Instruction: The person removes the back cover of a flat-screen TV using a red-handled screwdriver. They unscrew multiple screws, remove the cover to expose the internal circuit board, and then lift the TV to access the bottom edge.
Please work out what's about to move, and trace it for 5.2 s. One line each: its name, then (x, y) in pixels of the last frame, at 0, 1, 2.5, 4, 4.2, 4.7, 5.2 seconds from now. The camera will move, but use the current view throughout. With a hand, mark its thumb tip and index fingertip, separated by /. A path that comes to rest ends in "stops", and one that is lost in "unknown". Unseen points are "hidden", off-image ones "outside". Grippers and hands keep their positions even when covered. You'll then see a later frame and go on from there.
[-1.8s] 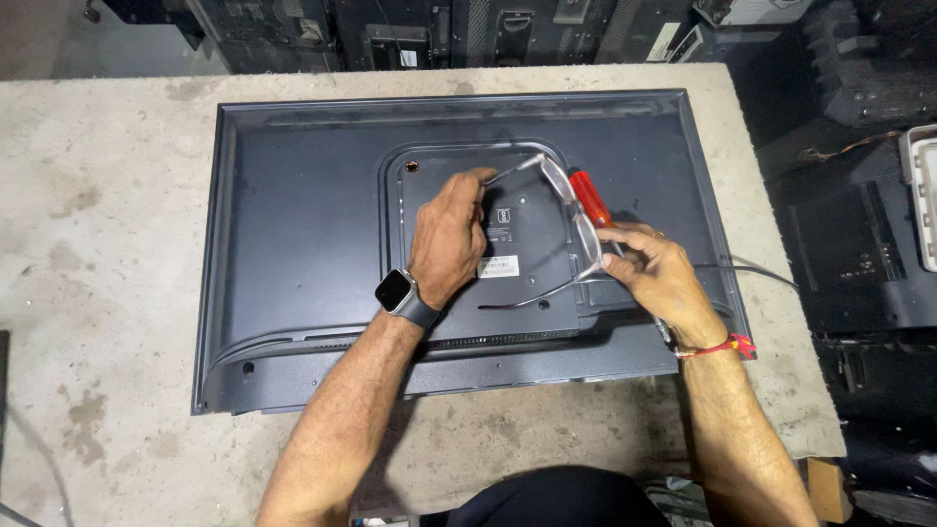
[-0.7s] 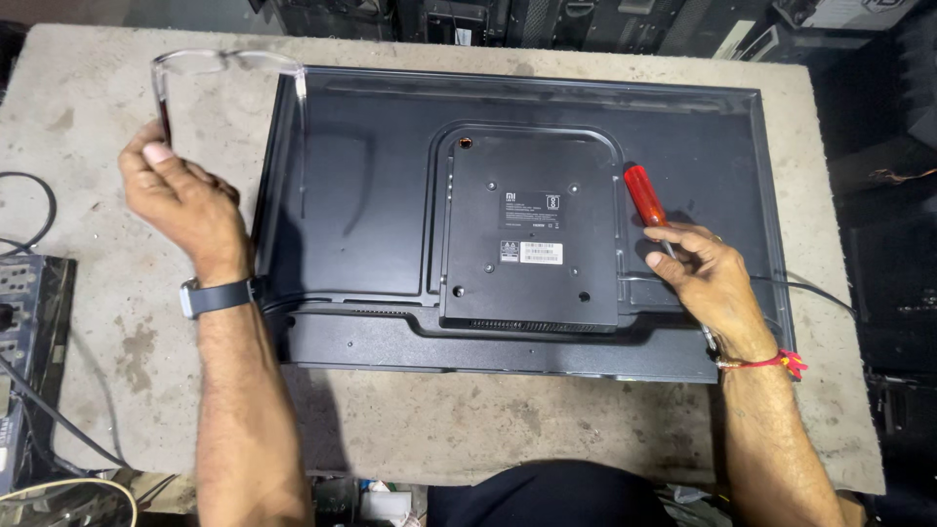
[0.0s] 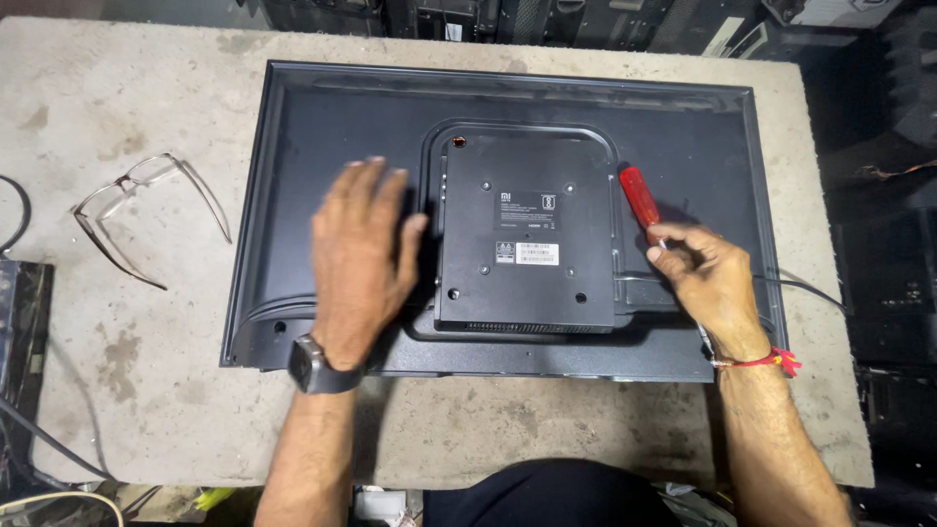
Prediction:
red-handled screwdriver: (657, 239) (715, 240) (633, 249) (641, 252) (643, 252) (651, 258) (653, 261)
left hand: (412, 222)/(391, 180) (597, 247)/(613, 254) (588, 287)/(618, 279) (618, 284)/(595, 184) (610, 284)/(599, 205) (609, 287)/(593, 196) (619, 295)/(595, 198)
right hand: (653, 255)/(653, 229) (693, 253)/(699, 221) (729, 273)/(739, 290) (619, 268)/(631, 244) (621, 276)/(627, 252) (610, 283)/(616, 256) (610, 273)/(620, 255)

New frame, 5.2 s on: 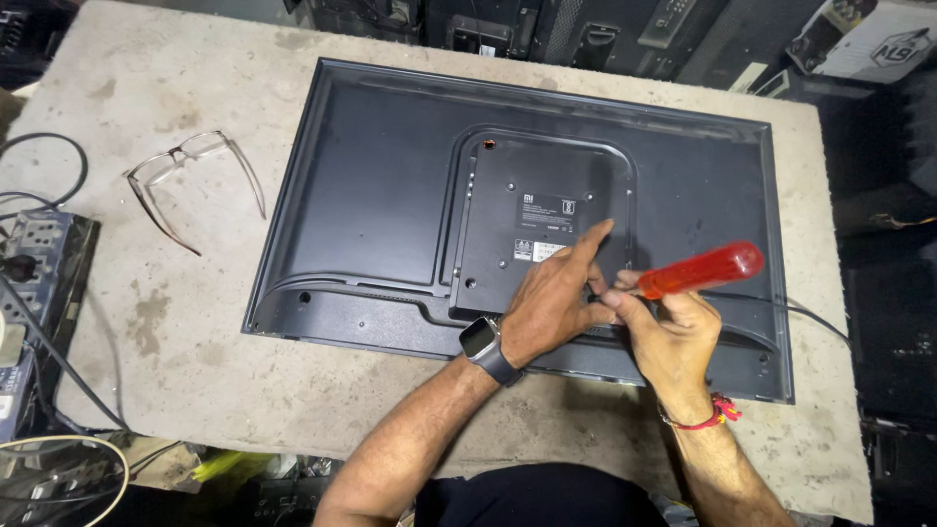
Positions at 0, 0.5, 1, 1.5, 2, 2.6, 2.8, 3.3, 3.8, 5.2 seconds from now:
red-handled screwdriver: (654, 284) (714, 274) (694, 273) (649, 282) (726, 297) (539, 248) (504, 266) (476, 246) (432, 225) (481, 247)
left hand: (619, 313)/(605, 220) (578, 304)/(590, 238) (511, 301)/(514, 258) (462, 284)/(464, 255) (476, 287)/(483, 263) (411, 280)/(416, 252) (415, 281)/(418, 251) (447, 276)/(462, 262) (456, 290)/(468, 261) (470, 280)/(432, 212)
right hand: (612, 292)/(624, 276) (644, 280)/(650, 275) (634, 279)/(640, 278) (609, 305)/(609, 287) (661, 304)/(662, 288) (500, 265)/(504, 254) (485, 278)/(483, 265) (443, 283)/(463, 196) (439, 238)/(438, 249) (466, 275)/(461, 248)

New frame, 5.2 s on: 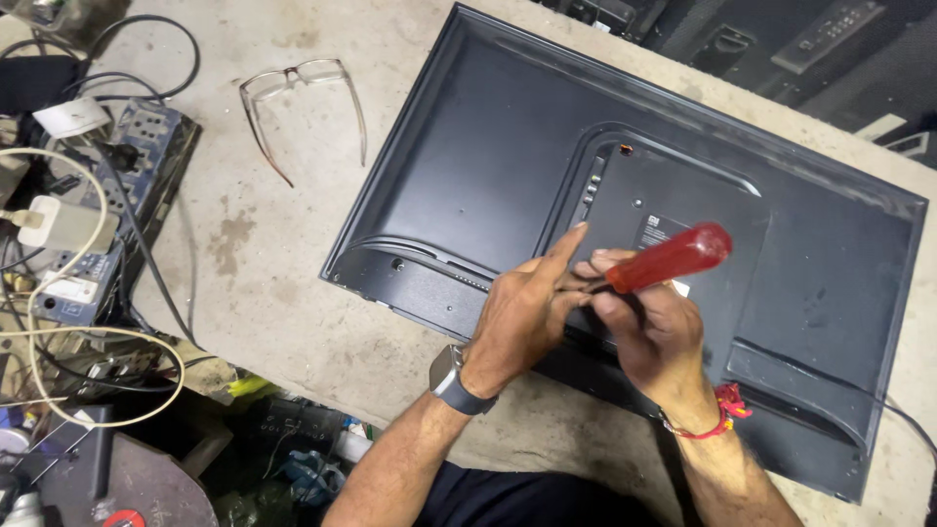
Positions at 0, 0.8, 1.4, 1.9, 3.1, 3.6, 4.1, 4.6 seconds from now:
red-handled screwdriver: (627, 275) (727, 281) (770, 113) (693, 98) (704, 86) (709, 98) (709, 100) (697, 110)
left hand: (588, 299)/(581, 218) (565, 298)/(564, 283) (269, 207)/(260, 197) (356, 148)/(345, 128) (665, 136)/(664, 116) (669, 149)/(673, 90) (668, 151)/(669, 106) (673, 159)/(675, 97)
right hand: (599, 299)/(604, 268) (655, 283)/(672, 272) (707, 119)/(720, 110) (650, 122)/(661, 117) (651, 97)/(674, 74) (664, 125)/(676, 96) (670, 121)/(685, 93) (676, 123)/(681, 109)

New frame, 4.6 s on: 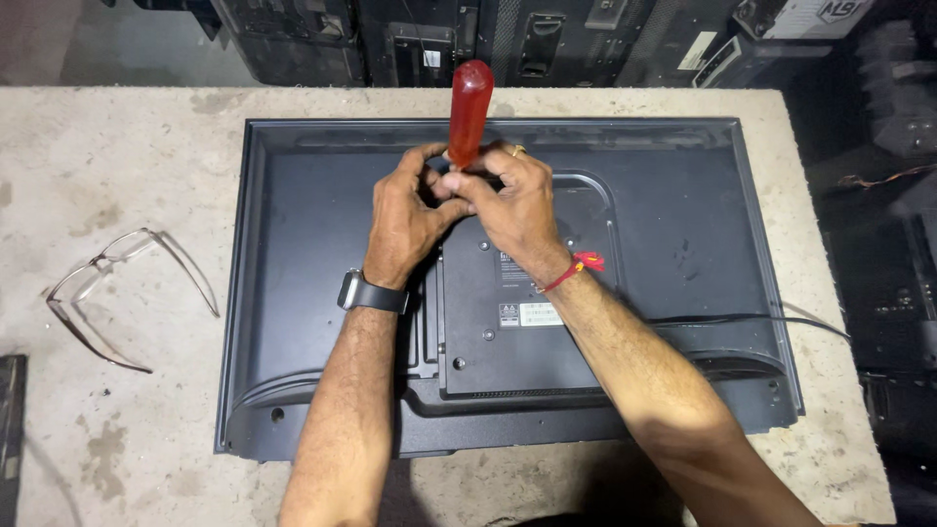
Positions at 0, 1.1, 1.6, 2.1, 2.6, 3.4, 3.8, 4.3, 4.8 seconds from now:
red-handled screwdriver: (463, 154) (615, 129) (757, 375) (694, 411) (672, 434) (657, 398) (655, 405) (673, 388) (651, 384)
left hand: (474, 198)/(446, 143) (463, 225)/(454, 213) (96, 383)/(87, 375) (141, 396)/(125, 395) (143, 400)/(125, 402) (245, 390)/(230, 379) (258, 381)/(240, 376) (339, 372)/(321, 354) (474, 399)/(400, 313)
right hand: (451, 173)/(449, 158) (553, 183)/(560, 156) (681, 370)/(695, 358) (635, 398)/(656, 372) (668, 430)/(683, 387) (614, 392)/(628, 368) (612, 395)/(632, 366) (621, 374)/(643, 348) (605, 378)/(628, 350)

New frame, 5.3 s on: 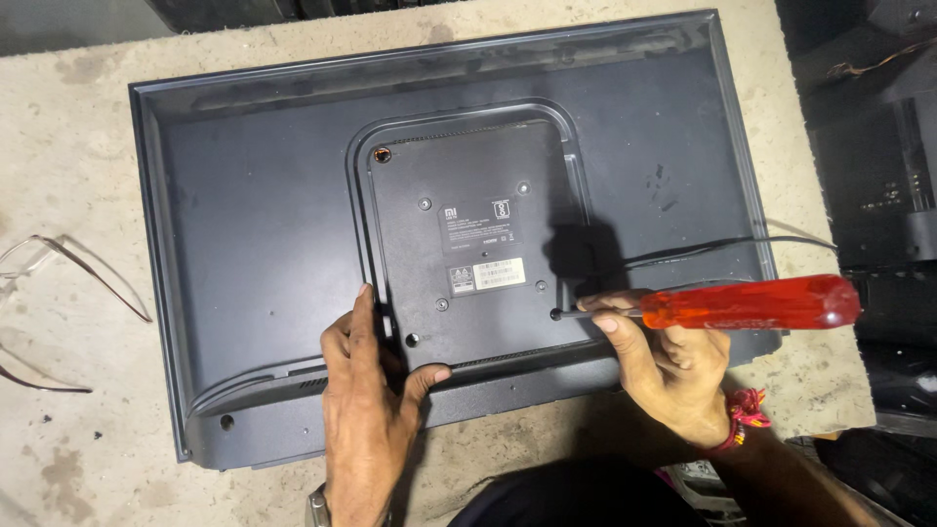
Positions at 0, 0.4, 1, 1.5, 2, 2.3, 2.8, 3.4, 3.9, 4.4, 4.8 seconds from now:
red-handled screwdriver: (671, 310) (740, 317) (680, 339) (253, 509) (186, 471) stops
black plastic TV back cover: (476, 247) (476, 247) (476, 247) (476, 247) (476, 247) (476, 247) (483, 232) (479, 219) (472, 223) (498, 221) (549, 212)
left hand: (446, 376)/(361, 289) (441, 374)/(375, 296) (184, 476)/(175, 478) (21, 513)/(19, 519) (258, 452)/(238, 427) (433, 338)/(399, 319) (405, 321)/(388, 291) (405, 290)/(384, 262) (387, 298)/(370, 276) (432, 316)/(392, 253) (516, 311)/(406, 198)
right hand: (604, 317)/(610, 299) (651, 328)/(658, 309) (626, 281)/(621, 265) outside (451, 434)/(472, 385) (555, 310)/(601, 259) (550, 315)/(597, 260) (562, 330)/(593, 285) (582, 327)/(592, 291) (585, 324)/(607, 283) (642, 289)/(633, 281)

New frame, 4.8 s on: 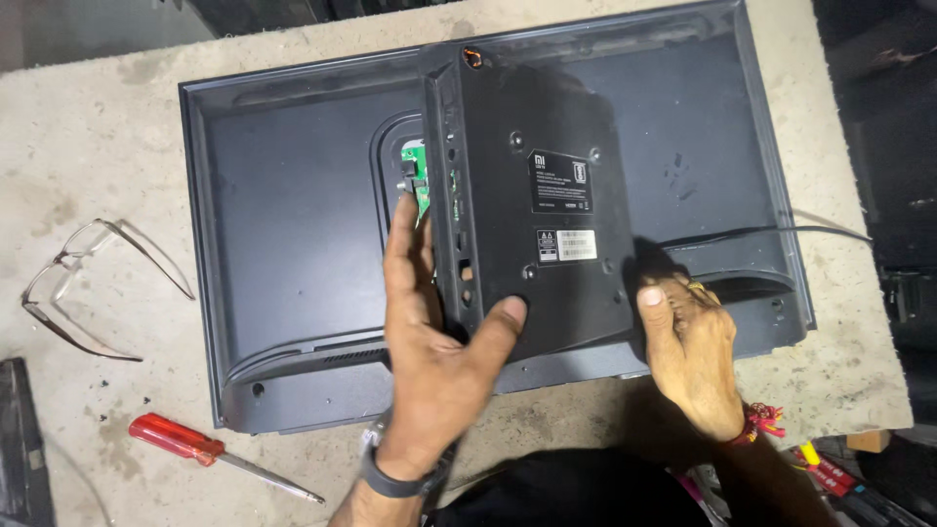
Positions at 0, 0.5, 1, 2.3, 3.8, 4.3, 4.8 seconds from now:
metal-framed eyeglasses: (85, 274) (85, 274) (85, 274) (85, 274) outside outside outside
black plastic TV back cover: (539, 208) (83, 208) outside outside outside stops
left hand: (508, 305)/(403, 198) (84, 381)/(49, 353) outside (44, 293)/(7, 285) outside outside outside
right hand: (648, 286)/(643, 279) (659, 269)/(661, 253) (636, 282)/(649, 267) (658, 259)/(678, 257) (627, 256)/(649, 256) (556, 259)/(574, 253) (443, 394)/(455, 383)

